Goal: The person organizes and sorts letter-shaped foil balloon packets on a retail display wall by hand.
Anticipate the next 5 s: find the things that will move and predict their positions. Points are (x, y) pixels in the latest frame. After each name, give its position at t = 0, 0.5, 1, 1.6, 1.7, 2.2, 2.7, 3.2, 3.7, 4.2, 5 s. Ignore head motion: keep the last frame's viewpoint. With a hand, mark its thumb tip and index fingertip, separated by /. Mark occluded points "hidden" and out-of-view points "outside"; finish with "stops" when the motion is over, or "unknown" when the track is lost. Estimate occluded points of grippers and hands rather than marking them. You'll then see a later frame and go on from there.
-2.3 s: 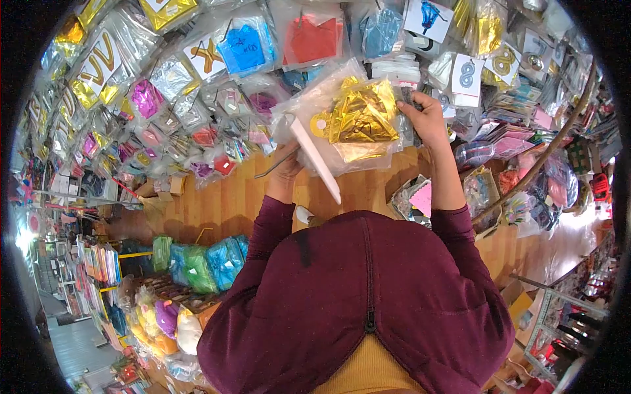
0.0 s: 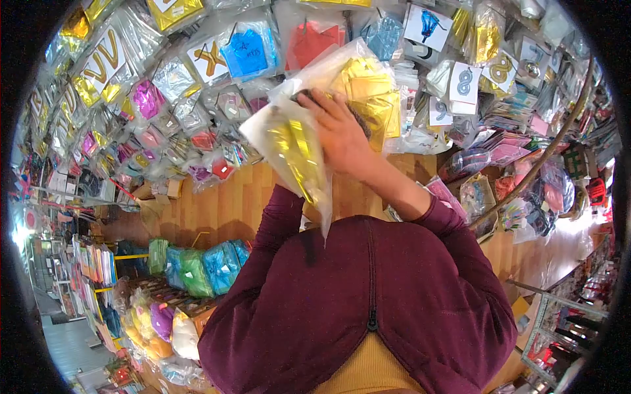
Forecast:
bunch of gold letter S foil balloon packets: (325, 123) (339, 128) (342, 127) (340, 132) (345, 142) (356, 161) (360, 145) (331, 130) (304, 128) (290, 155) (277, 169)
right hand: (320, 133)/(308, 114) (355, 120)/(351, 100) (393, 114)/(395, 99) (381, 158)/(368, 151) (406, 138)/(377, 137) (374, 138)/(368, 137) (397, 114)/(384, 114) (365, 94)/(352, 100) (330, 92)/(323, 99) (301, 141)/(300, 140) (281, 171)/(284, 162)

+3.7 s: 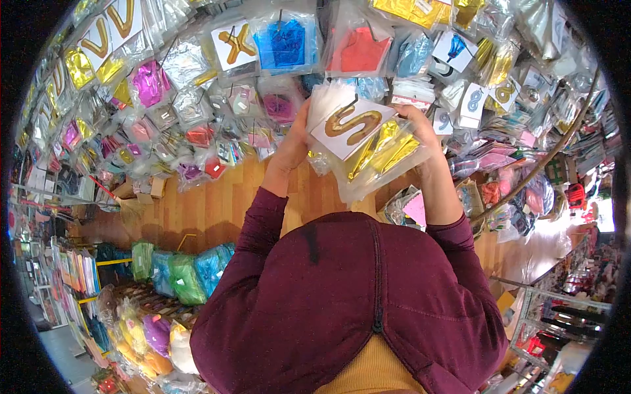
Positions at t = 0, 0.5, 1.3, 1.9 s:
bunch of gold letter S foil balloon packets: (363, 136) (335, 160) (318, 174) (331, 169)
left hand: (325, 135)/(317, 99) (331, 141)/(313, 116) (310, 146)/(300, 137) (316, 152)/(328, 152)
right hand: (398, 106)/(387, 110) (356, 148)/(350, 146) (330, 176)/(330, 168) (306, 197)/(318, 188)

